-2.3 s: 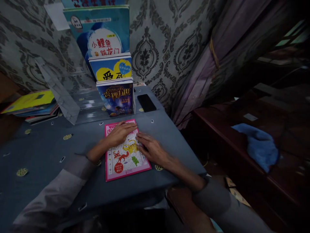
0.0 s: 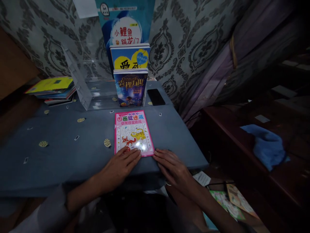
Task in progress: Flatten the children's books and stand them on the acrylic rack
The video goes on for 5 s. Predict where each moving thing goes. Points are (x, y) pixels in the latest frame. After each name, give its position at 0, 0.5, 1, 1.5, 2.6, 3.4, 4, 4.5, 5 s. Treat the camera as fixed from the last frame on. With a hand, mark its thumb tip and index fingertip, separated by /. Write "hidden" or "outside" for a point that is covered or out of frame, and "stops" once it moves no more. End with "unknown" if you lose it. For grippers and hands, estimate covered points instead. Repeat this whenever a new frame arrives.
pink children's book with tiger and fox: (133, 133) (133, 133) (133, 134) (133, 134) (137, 129) (133, 118) (54, 4) outside outside
left hand: (127, 165)/(142, 156) (109, 167)/(130, 156) (115, 159)/(127, 151) (117, 138)/(121, 132) (121, 113)/(121, 112) (115, 116)/(118, 113) outside outside outside
right hand: (160, 164)/(150, 155) (159, 164)/(150, 156) (155, 158)/(148, 152) (147, 138)/(143, 135) (149, 117)/(144, 117) (148, 115)/(142, 112) outside outside outside

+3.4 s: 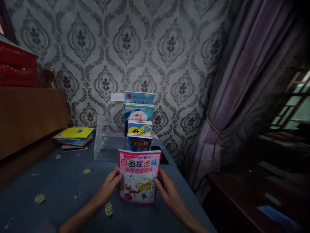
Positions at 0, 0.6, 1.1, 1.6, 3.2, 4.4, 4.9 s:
pink children's book with tiger and fox: (139, 177) (110, 109) (108, 96) (110, 100) (114, 108) stops
left hand: (124, 174)/(126, 169) (94, 105)/(95, 104) (96, 97)/(96, 96) (99, 100)/(99, 99) (105, 106)/(104, 107) unknown
right hand: (153, 177)/(147, 173) (124, 108)/(119, 105) (120, 95)/(118, 96) (121, 98)/(119, 96) (130, 157)/(124, 155) (129, 181)/(124, 177) (128, 179)/(124, 180)

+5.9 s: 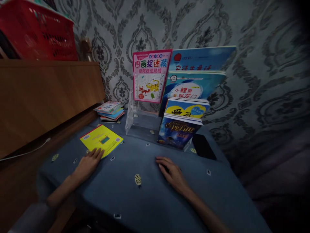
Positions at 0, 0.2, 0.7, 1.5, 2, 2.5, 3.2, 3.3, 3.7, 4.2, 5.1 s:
yellow book with red edge: (102, 140) (108, 149) (153, 172) (161, 178) (164, 179) stops
left hand: (95, 158)/(104, 152) (103, 171)/(114, 164) (172, 212)/(174, 197) (132, 192)/(137, 180) (129, 195)/(136, 187) (135, 177)/(139, 173) (140, 157)/(142, 154) (141, 156)/(143, 153) (141, 155)/(143, 153) (141, 155)/(142, 153) (147, 157)/(152, 155)
right hand: (159, 164)/(154, 163) (159, 164)/(154, 162) (160, 175)/(155, 167) (166, 178)/(162, 167) (168, 176)/(164, 166) (168, 177)/(164, 166) (168, 177)/(164, 166) (168, 177)/(164, 166) (182, 170)/(179, 164) (194, 168)/(188, 163) (198, 166)/(192, 161)

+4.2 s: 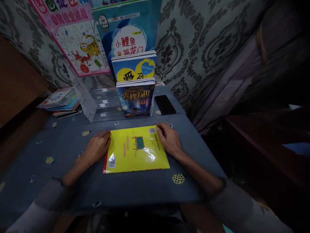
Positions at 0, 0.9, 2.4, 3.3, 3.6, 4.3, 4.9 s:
left hand: (110, 138)/(112, 135) (116, 137)/(123, 133) (148, 133)/(158, 127) (148, 133)/(156, 127) (148, 132)/(156, 127) (149, 133)/(158, 129) (155, 154)/(167, 152)
right hand: (157, 128)/(153, 126) (160, 126)/(156, 123) (160, 126)/(155, 122) (164, 137)/(155, 131) (168, 146)/(157, 139) (168, 171)/(163, 166) (169, 169)/(165, 154)

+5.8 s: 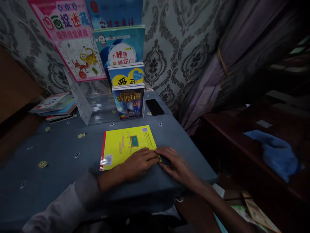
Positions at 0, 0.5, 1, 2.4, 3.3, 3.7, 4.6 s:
yellow book with red edge: (129, 146) (130, 136) (131, 133) stops
left hand: (155, 164)/(160, 160) (153, 150)/(159, 148) (153, 144)/(157, 143) (105, 125)/(110, 119) (109, 128)/(112, 122) stops
right hand: (160, 162)/(153, 150) (159, 149)/(150, 141) (157, 142)/(150, 136) (109, 134)/(105, 131) (144, 124)/(141, 120) stops

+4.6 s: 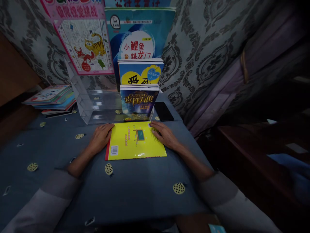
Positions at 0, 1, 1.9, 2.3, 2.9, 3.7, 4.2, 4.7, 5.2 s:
left hand: (111, 131)/(115, 126) (111, 131)/(115, 127) (121, 130)/(123, 126) (134, 131)/(136, 126) (153, 129)/(156, 126) (153, 130)/(158, 126) (152, 132)/(159, 129) (153, 135)/(161, 134) (154, 140)/(163, 140)
right hand: (152, 131)/(148, 125) (152, 131)/(148, 125) (153, 130)/(149, 126) (157, 126)/(152, 120) (161, 120)/(158, 114) (158, 122)/(154, 117) (158, 122)/(153, 118) (158, 122)/(152, 119) (157, 124)/(152, 122)

